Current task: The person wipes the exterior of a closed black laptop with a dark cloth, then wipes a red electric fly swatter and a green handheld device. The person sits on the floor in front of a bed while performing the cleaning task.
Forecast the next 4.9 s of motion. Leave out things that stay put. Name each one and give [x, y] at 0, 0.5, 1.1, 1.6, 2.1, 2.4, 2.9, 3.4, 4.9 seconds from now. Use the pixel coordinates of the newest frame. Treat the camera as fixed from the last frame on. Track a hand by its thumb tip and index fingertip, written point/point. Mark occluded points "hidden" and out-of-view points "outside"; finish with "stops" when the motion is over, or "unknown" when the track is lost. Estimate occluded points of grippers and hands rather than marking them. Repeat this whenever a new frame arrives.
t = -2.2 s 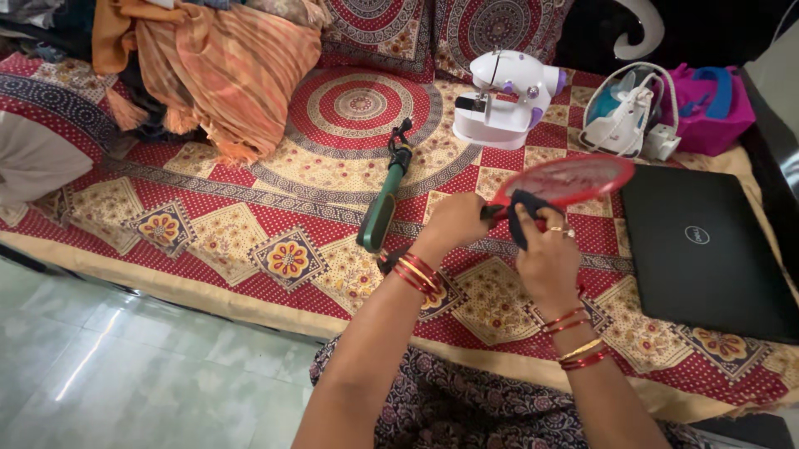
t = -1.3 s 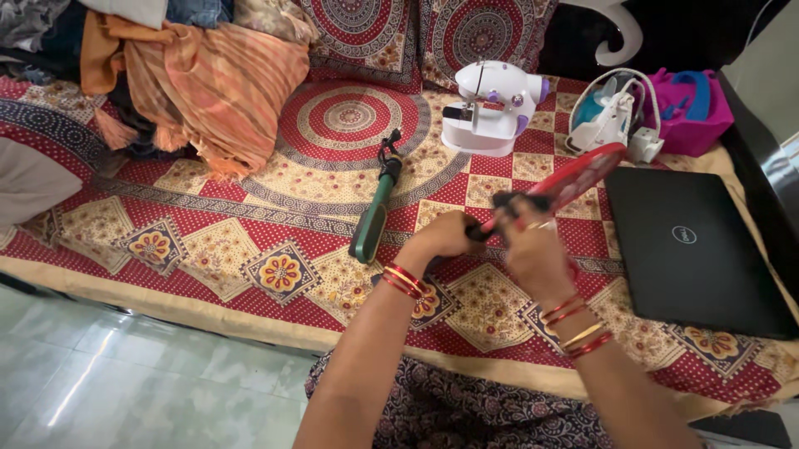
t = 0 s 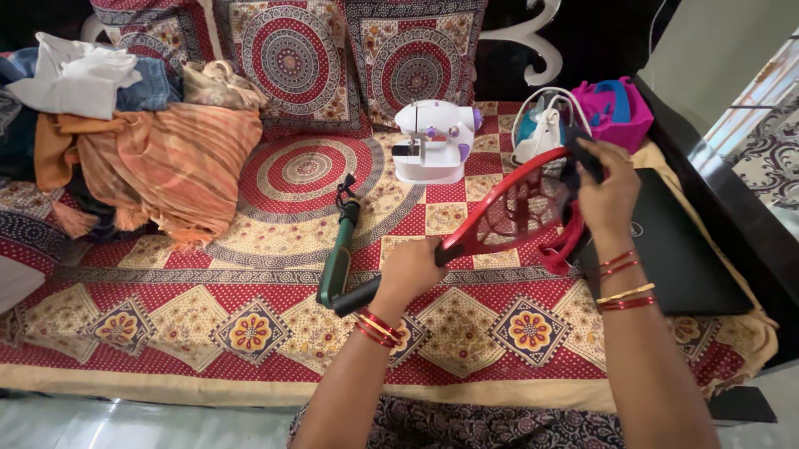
red electric fly swatter: [472, 234] [479, 225] [472, 210] [470, 213] [493, 216] [482, 213] [487, 219] [486, 216] [454, 248]
dark cloth with red trim: [574, 193] [574, 238] [493, 273] [485, 280] [480, 281] [507, 273] [456, 239] [464, 240] [481, 225]
right hand: [579, 165]/[584, 139] [589, 203]/[595, 186] [512, 246]/[502, 249] [495, 246]/[485, 250] [494, 240]/[487, 244] [503, 244]/[525, 227] [443, 247]/[439, 231] [458, 247]/[450, 227] [478, 208]/[466, 201]

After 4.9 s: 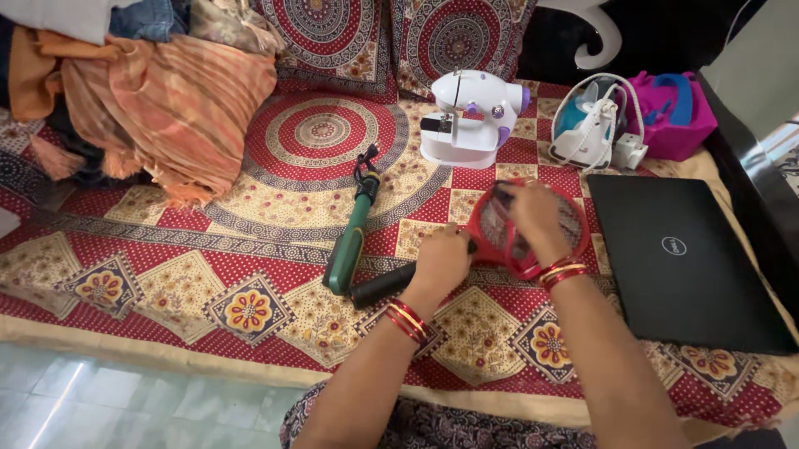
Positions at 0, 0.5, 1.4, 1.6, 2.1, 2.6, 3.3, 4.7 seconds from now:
dark cloth with red trim: [514, 218] [575, 247] [553, 238] [554, 243] [512, 202] [580, 243] [495, 273] [462, 275]
left hand: [470, 259]/[463, 242] [478, 263]/[465, 244] [478, 263]/[468, 245] [478, 263]/[466, 245] [475, 260]/[463, 249] [477, 264]/[464, 247] [453, 254]/[457, 242] [394, 231]/[393, 237]
right hand: [514, 199]/[501, 189] [579, 237]/[578, 215] [558, 236]/[539, 217] [554, 240]/[550, 216] [512, 196]/[497, 186] [569, 226]/[579, 207] [495, 263]/[493, 245] [451, 255]/[452, 238]

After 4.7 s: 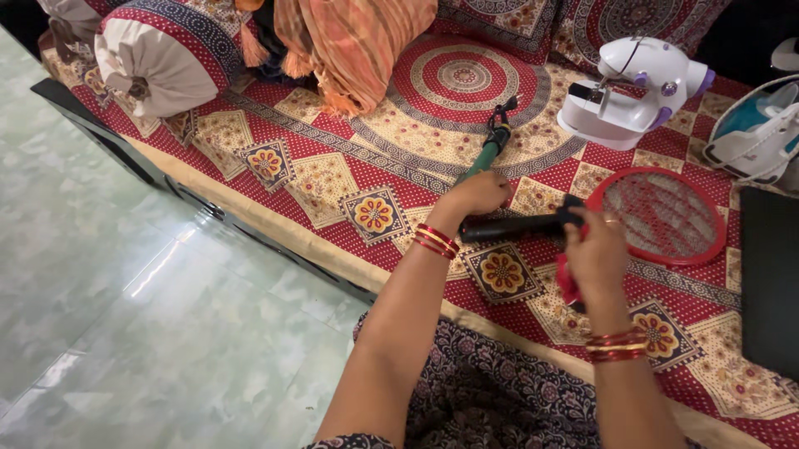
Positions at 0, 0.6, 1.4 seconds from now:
dark cloth with red trim: [572, 247] [559, 250] [593, 255]
right hand: [568, 224]/[574, 209] [560, 248]/[541, 231] [589, 245]/[582, 229]

